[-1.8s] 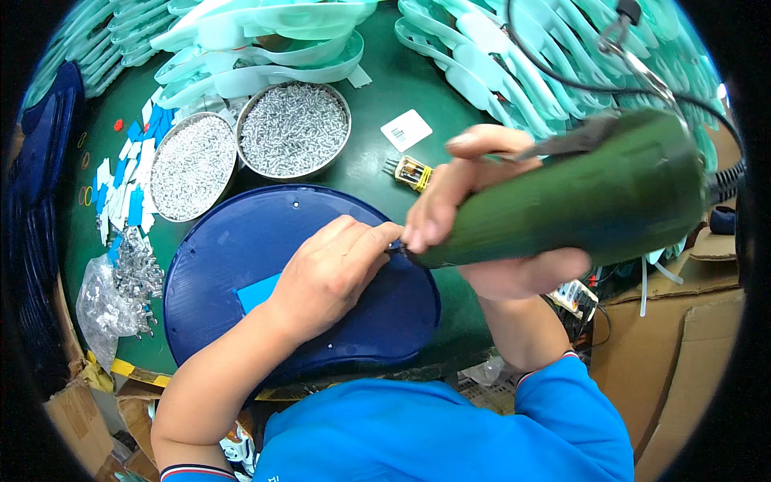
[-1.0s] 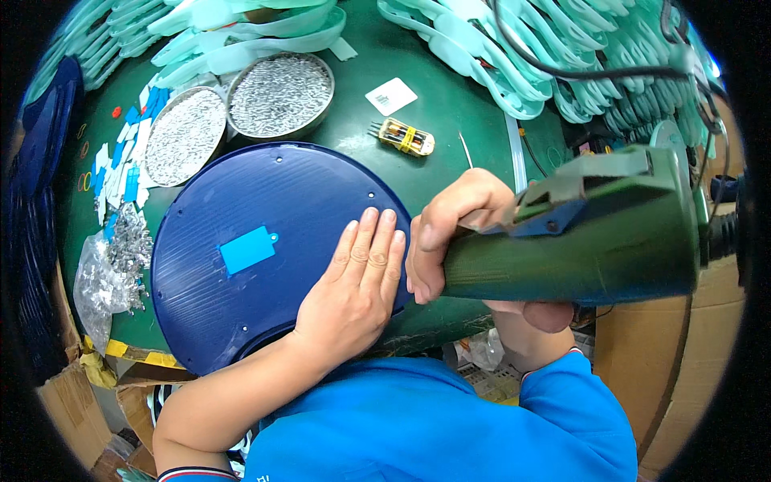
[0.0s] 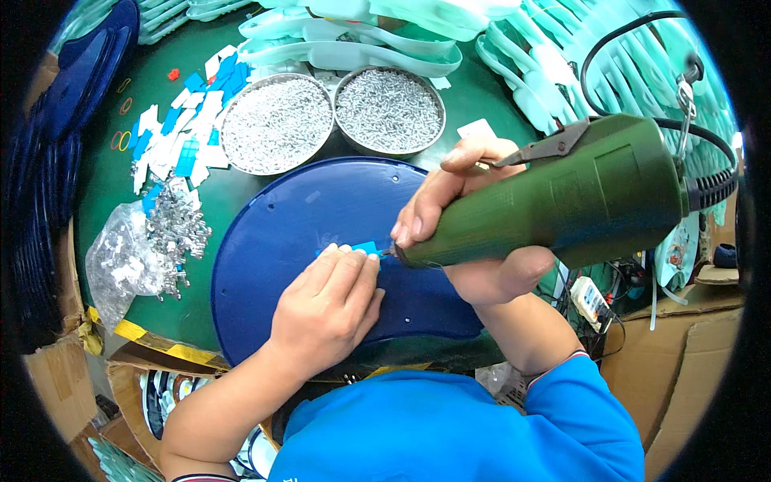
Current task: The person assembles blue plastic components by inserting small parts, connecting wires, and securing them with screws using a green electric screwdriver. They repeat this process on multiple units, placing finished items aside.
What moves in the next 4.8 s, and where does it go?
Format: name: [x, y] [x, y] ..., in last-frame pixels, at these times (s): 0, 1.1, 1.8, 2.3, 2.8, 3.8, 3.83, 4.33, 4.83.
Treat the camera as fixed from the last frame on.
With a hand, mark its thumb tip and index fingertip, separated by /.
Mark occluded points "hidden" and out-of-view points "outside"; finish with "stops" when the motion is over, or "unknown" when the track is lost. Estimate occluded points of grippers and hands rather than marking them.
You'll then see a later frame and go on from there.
green electric screwdriver: [548, 205] [533, 216] [512, 84] [358, 71] [313, 105] [247, 155] [232, 165] [152, 261] [171, 252]
left hand: [372, 293]/[376, 259] [376, 298]/[375, 263] [282, 131]/[284, 115] [285, 223]/[283, 208] [280, 230]/[271, 217] [265, 255]/[257, 242] [262, 259]/[255, 247] [241, 293]/[228, 283] [253, 305]/[237, 301]
right hand: [552, 268]/[425, 146] [545, 307]/[415, 169] [596, 113]/[415, 31] [416, 94]/[306, 40] [224, 152]/[270, 71] [232, 242]/[214, 110] [195, 267]/[207, 119] [125, 372]/[155, 193] [148, 357]/[155, 234]

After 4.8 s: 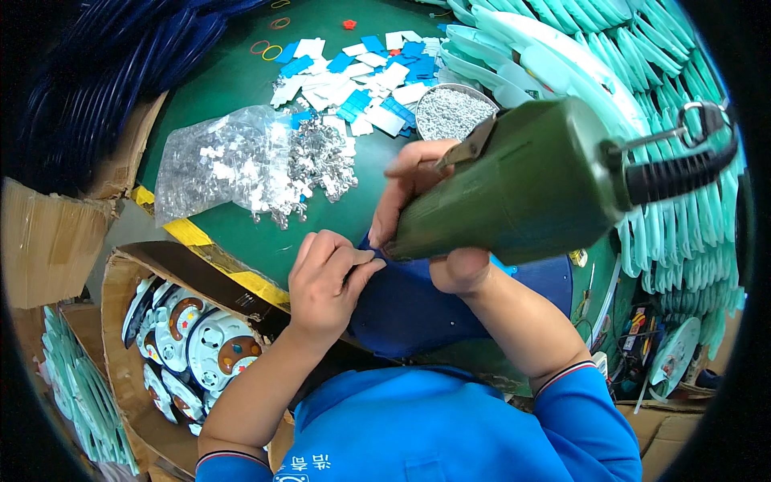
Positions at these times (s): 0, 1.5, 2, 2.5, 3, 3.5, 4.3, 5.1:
green electric screwdriver: [512, 193] [637, 267] hidden hidden hidden hidden hidden [635, 266]
navy toy panel assembly with blue battery cover: [452, 287] [461, 253] [130, 407] [125, 338] hidden hidden hidden hidden
navy kidney-shaped back panel: hidden hidden hidden hidden outside outside [314, 16] [316, 57]
stack of navy back panels: hidden hidden hidden hidden outside outside [318, 72] [310, 105]
mint toy shell with wiring: hidden hidden hidden [564, 59] [564, 59] [564, 59] [570, 75] [467, 259]
left hand: [375, 267]/[367, 257] [376, 313]/[358, 308] [67, 388]/[64, 362] [125, 364]/[116, 360] [93, 102]/[81, 72] [249, 46]/outside [275, 111]/[308, 58] [339, 57]/[297, 25]
right hand: [484, 266]/[390, 157] [658, 293]/[645, 239] unknown

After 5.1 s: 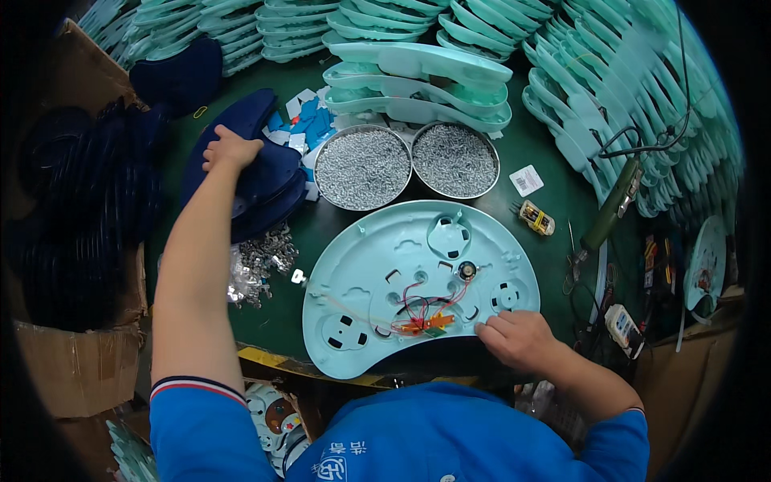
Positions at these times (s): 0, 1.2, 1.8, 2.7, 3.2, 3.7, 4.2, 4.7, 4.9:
navy kidney-shaped back panel: [239, 154] [300, 299] [295, 299] [300, 302] [306, 295] [306, 303] [352, 286] [408, 240] [409, 248]
stack of navy back panels: [255, 193] [237, 173] stops
mint toy shell with wiring: [419, 280] [444, 273] stops
left hand: [258, 144]/[215, 131] [247, 325]/[300, 281] [241, 338]/[296, 280] [245, 357]/[287, 292] [271, 368]/[305, 288] [278, 365]/[310, 297] [380, 389]/[351, 303] [284, 272]/[280, 268] [278, 275]/[275, 269]
right hand: [486, 342]/[485, 334] [348, 299]/[345, 288] [349, 324]/[350, 312] [358, 316]/[350, 306] [359, 319]/[347, 307] [359, 332]/[354, 318] [424, 377]/[396, 286] [545, 207]/[441, 202] [524, 212]/[424, 218]

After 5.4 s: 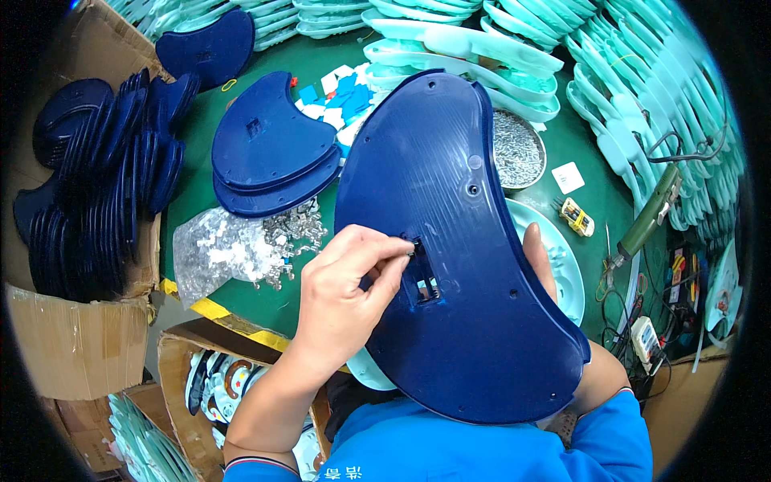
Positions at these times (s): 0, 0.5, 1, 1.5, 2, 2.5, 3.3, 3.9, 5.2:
navy kidney-shaped back panel: [440, 259] [447, 257] [469, 248] [599, 198] [447, 217] [441, 224] stops
mint toy shell with wiring: [542, 265] [542, 265] [542, 265] [542, 265] [542, 265] [542, 265] [461, 319] [457, 320] [471, 318]
yellow-banded battery test pack: [576, 217] [576, 217] [576, 217] [576, 200] [574, 182] [455, 205] [450, 210] [450, 209] [564, 197]
left hand: [399, 263]/[402, 250] [410, 260]/[390, 238] [447, 281]/[357, 147] [521, 368]/[528, 222] [433, 300]/[445, 257] [486, 371]/[497, 364] [470, 358]/[487, 362] [454, 350]/[475, 352] [476, 375]/[477, 343]
right hand: [537, 219]/[447, 230] [539, 232]/[447, 243] [587, 288]/[442, 263] [513, 297]/[544, 172] [560, 197]/[565, 169] [455, 218]/[448, 187] [449, 219]/[442, 188] [449, 219]/[440, 186] [563, 192]/[574, 191]

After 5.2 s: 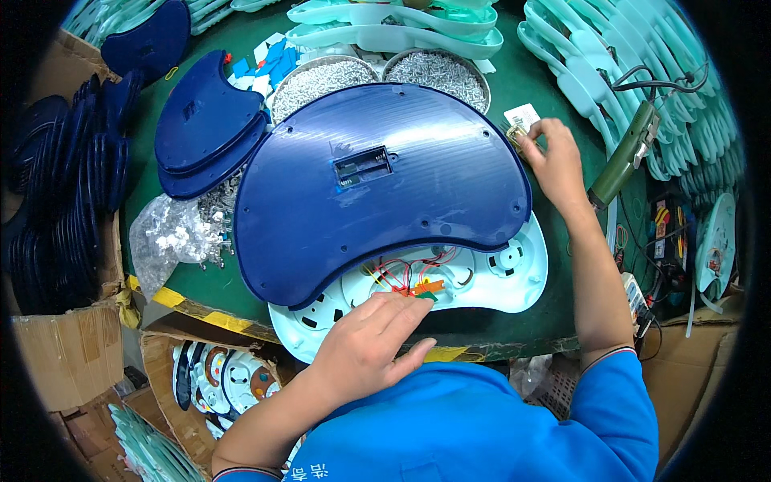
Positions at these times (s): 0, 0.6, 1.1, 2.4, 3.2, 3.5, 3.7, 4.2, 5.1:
navy kidney-shaped back panel: [373, 175] [374, 167] [397, 237] [408, 239] [410, 231] stops
pale rectangular battery cover: hidden hidden hidden [281, 174] [417, 231] stops
left hand: [428, 344]/[424, 308] [315, 264]/[279, 230] [294, 258]/[265, 249] [267, 184]/[268, 174] [408, 264]/[403, 194] [412, 266]/[403, 183] [412, 265]/[401, 182] [411, 257]/[413, 195] [432, 186]/[439, 174]
right hand: [520, 135]/[533, 134] [496, 142]/[513, 113] [497, 211]/[525, 183] [462, 175]/[466, 137] [446, 226]/[452, 225] [444, 224]/[450, 227] [444, 223]/[451, 228] [441, 224]/[444, 225] [521, 210]/[522, 174]

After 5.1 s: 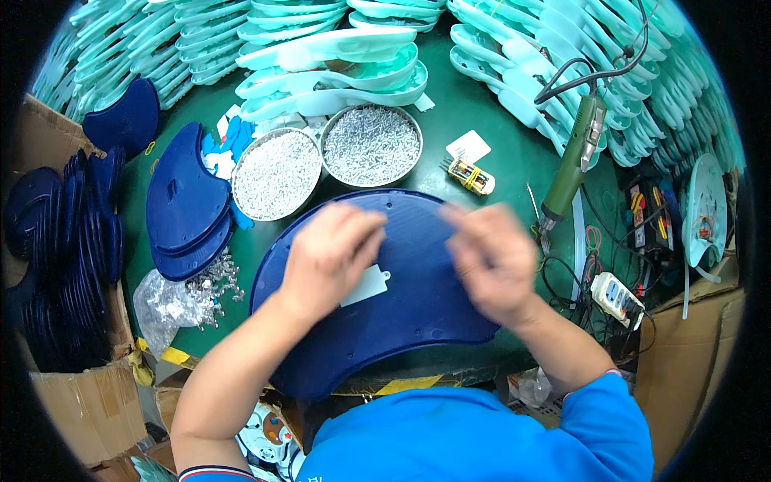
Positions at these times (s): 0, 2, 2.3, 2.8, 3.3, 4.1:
green electric screwdriver: [575, 159] [518, 385] [519, 375] [443, 404] [351, 411] [475, 288]
left hand: [376, 240]/[379, 229] [409, 340]/[403, 333] [403, 337]/[405, 326] [377, 348]/[367, 341] [361, 363]/[355, 351] [282, 177]/[277, 175]
right hand: [463, 248]/[454, 215] [516, 465]/[487, 277] [494, 437]/[463, 284] [472, 475]/[369, 346] outside/[306, 352] [574, 346]/[419, 181]

